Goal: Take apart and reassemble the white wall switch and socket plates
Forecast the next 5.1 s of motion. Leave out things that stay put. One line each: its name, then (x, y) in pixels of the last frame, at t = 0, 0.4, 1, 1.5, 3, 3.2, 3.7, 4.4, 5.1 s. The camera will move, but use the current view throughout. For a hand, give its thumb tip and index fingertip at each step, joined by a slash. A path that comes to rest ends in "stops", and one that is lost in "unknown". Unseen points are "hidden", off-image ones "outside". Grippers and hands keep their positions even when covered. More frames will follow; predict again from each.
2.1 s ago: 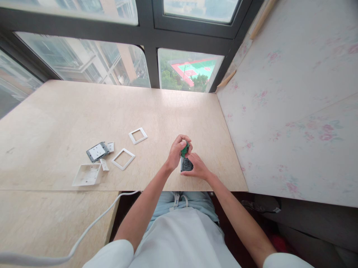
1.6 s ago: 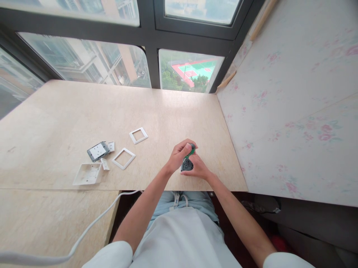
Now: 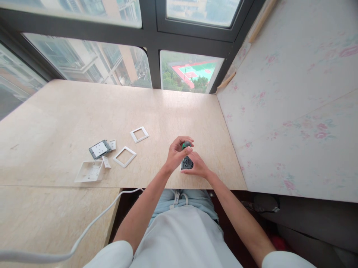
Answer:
green-handled screwdriver: (186, 147) (186, 152) (186, 150) (187, 154) (178, 166) (180, 167) (179, 166) (179, 167) (178, 151)
gray switch module in white box: (187, 163) (187, 163) (187, 163) (187, 163) (191, 161) (191, 161) (193, 160) (196, 158) (196, 158)
left hand: (192, 148)/(189, 145) (187, 143)/(192, 146) (183, 140)/(189, 146) (192, 141)/(190, 159) (186, 168)/(185, 158) (187, 169)/(186, 158) (188, 167)/(185, 157) (184, 158)/(182, 153) (181, 148)/(179, 139)
right hand: (181, 172)/(181, 153) (180, 172)/(181, 156) (181, 172)/(181, 154) (181, 171)/(182, 159) (192, 170)/(197, 153) (193, 170)/(197, 153) (194, 169)/(199, 151) (199, 165)/(195, 151) (192, 169)/(190, 153)

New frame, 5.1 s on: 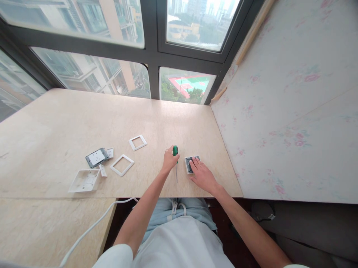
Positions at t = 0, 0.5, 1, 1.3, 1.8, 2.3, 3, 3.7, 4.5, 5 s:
green-handled screwdriver: (176, 159) (178, 148) (187, 140) (201, 140) (214, 153) stops
gray switch module in white box: (192, 165) (192, 165) (192, 165) (192, 165) (192, 165) (192, 165) (186, 168) (184, 169) (185, 167) hidden
white switch rocker: (110, 153) (110, 153) (110, 153) (110, 153) (110, 153) (110, 153) (110, 153) (110, 153) (111, 155) (120, 151)
left hand: (179, 156)/(177, 147) (181, 149)/(179, 139) (192, 141)/(191, 132) (204, 142)/(207, 138) (215, 155)/(219, 155) (214, 153)/(217, 147) (183, 168)/(183, 157) (186, 178)/(182, 160) (181, 176)/(182, 161) (185, 177)/(182, 162)
right hand: (190, 176)/(188, 161) (193, 175)/(189, 161) (191, 174)/(191, 161) (191, 174)/(191, 161) (193, 174)/(190, 164) (192, 174)/(192, 162) (189, 174)/(189, 163) (182, 161)/(181, 154) (114, 160)/(109, 156) (118, 152)/(116, 154)

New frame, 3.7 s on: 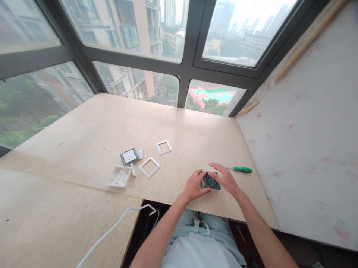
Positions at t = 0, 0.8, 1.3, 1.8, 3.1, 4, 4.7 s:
gray switch module in white box: (211, 181) (212, 179) hidden hidden (212, 180) (212, 181) (217, 187)
white switch rocker: (140, 153) (141, 155) (150, 152) (180, 151) (233, 181) (230, 180) (222, 179)
right hand: (210, 172)/(207, 165) (143, 160)/(139, 155) (148, 153)/(146, 155) (186, 152)/(185, 152) (237, 174)/(234, 174) (230, 177)/(228, 172) (222, 182)/(221, 174)

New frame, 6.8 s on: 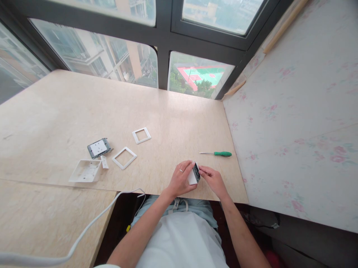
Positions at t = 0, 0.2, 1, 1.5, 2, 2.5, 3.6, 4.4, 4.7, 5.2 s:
gray switch module in white box: (194, 174) (194, 174) (193, 175) (190, 174) (187, 175) (186, 174) (188, 173) (196, 174) (199, 174) (199, 170)
white switch rocker: (199, 169) (199, 170) (197, 170) (194, 169) (192, 169) (190, 169) (193, 170) (201, 172) (203, 173) (202, 169)
left hand: (194, 182)/(195, 163) (195, 182)/(195, 163) (194, 182)/(193, 163) (192, 183)/(189, 163) (190, 183)/(185, 163) (189, 183)/(184, 163) (191, 181)/(186, 162) (196, 186)/(189, 159) (198, 189)/(190, 157) (175, 170)/(169, 156)
right hand: (199, 171)/(197, 167) (199, 171)/(197, 167) (199, 171)/(194, 168) (196, 174)/(191, 169) (195, 176)/(188, 173) (195, 176)/(187, 170) (192, 182)/(192, 167) (200, 171)/(194, 167) (207, 168)/(189, 166) (206, 167)/(193, 162)

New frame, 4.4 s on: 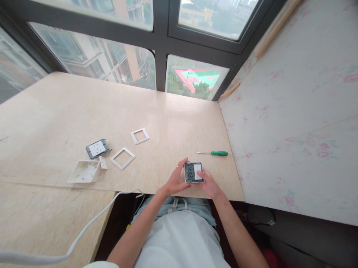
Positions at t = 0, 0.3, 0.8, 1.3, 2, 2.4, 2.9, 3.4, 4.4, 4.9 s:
gray switch module in white box: (194, 173) (196, 173) (196, 170) (198, 166) (199, 167) (195, 168) (191, 171) (193, 172) (192, 178) (193, 175)
white switch rocker: (198, 171) (200, 172) (199, 168) (202, 165) (202, 165) (199, 167) (194, 170) (196, 172) (192, 178) (189, 176)
white switch rocker: (103, 163) (103, 163) (103, 163) (103, 163) (102, 164) (119, 161) (166, 164) (180, 168) (178, 167) (181, 170)
left hand: (193, 185)/(187, 158) (196, 187)/(188, 157) (172, 169)/(167, 156) (107, 172)/(105, 166) (104, 171)/(107, 168) (115, 164)/(118, 167) (163, 168)/(158, 172) (180, 176)/(180, 169) (179, 175)/(176, 168) (184, 176)/(181, 169)
right hand: (198, 170)/(191, 167) (204, 167)/(186, 166) (203, 166)/(191, 162) (206, 161)/(195, 157) (205, 161)/(195, 157) (203, 162)/(193, 158) (199, 167)/(188, 159) (200, 171)/(191, 163) (195, 178)/(189, 167) (191, 179)/(192, 163)

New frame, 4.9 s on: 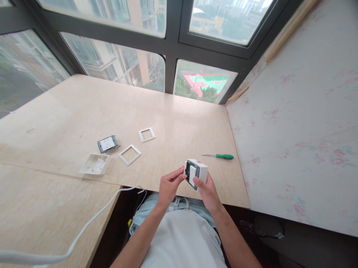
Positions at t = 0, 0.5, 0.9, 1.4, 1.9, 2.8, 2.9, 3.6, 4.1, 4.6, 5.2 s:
gray switch module in white box: (196, 174) (195, 173) (195, 173) (196, 174) (200, 175) (192, 172) (192, 171) (193, 165) stops
white switch rocker: (192, 175) (190, 174) (191, 171) (196, 172) (203, 174) (196, 172) (195, 171) (196, 163) stops
white switch rocker: (185, 168) (186, 168) (187, 170) (190, 170) (195, 172) (189, 169) (189, 169) (190, 163) (193, 165) (193, 167) hidden
left hand: (187, 175)/(185, 167) (187, 176)/(186, 169) (188, 178)/(189, 171) (193, 182)/(194, 171) (193, 174)/(193, 167) (193, 172)/(186, 163) (191, 169)/(186, 163) (192, 174)/(188, 162) (190, 176)/(190, 162) (183, 179)/(184, 166) (171, 175)/(176, 171)
right hand: (194, 177)/(196, 162) (192, 176)/(194, 161) (194, 172)/(192, 163) (200, 170)/(194, 167) (207, 170)/(198, 166) (197, 164)/(195, 166) (195, 166)/(193, 165) (195, 167)/(197, 158) (197, 170)/(200, 162) (201, 167)/(203, 161) (171, 152)/(169, 151)

